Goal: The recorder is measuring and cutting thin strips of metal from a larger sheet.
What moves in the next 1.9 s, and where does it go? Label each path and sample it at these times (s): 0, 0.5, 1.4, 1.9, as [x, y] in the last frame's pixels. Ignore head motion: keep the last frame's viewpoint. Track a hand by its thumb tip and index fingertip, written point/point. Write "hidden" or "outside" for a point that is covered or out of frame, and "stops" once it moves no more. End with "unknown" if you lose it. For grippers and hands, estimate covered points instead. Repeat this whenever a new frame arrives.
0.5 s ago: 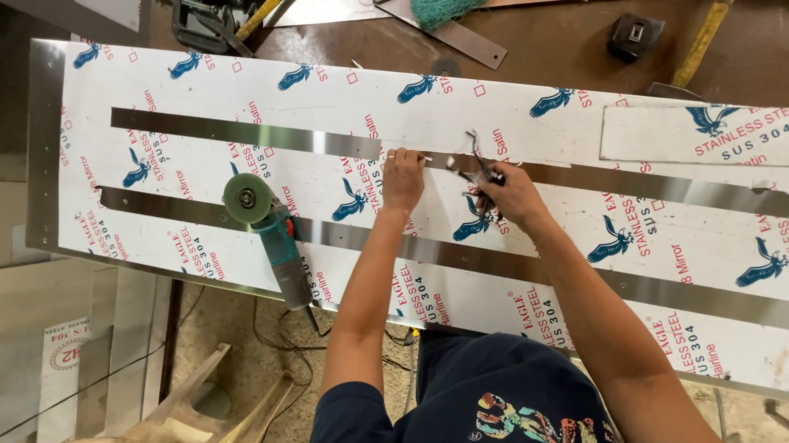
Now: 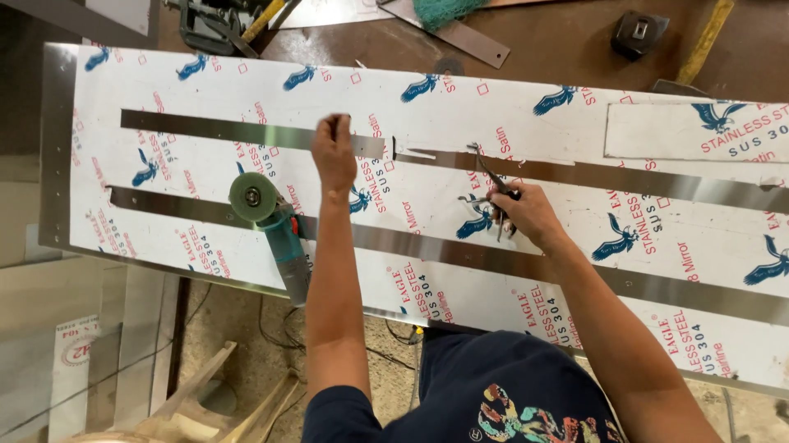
metal divider compass: [497, 187] [477, 199] [514, 187] [524, 192]
left hand: [345, 118]/[347, 119] [392, 152]/[387, 155] [396, 160]/[390, 154] [388, 155]/[385, 147]
right hand: [493, 195]/[488, 199] [465, 205]/[466, 215] [515, 178]/[513, 203] [521, 185]/[516, 208]

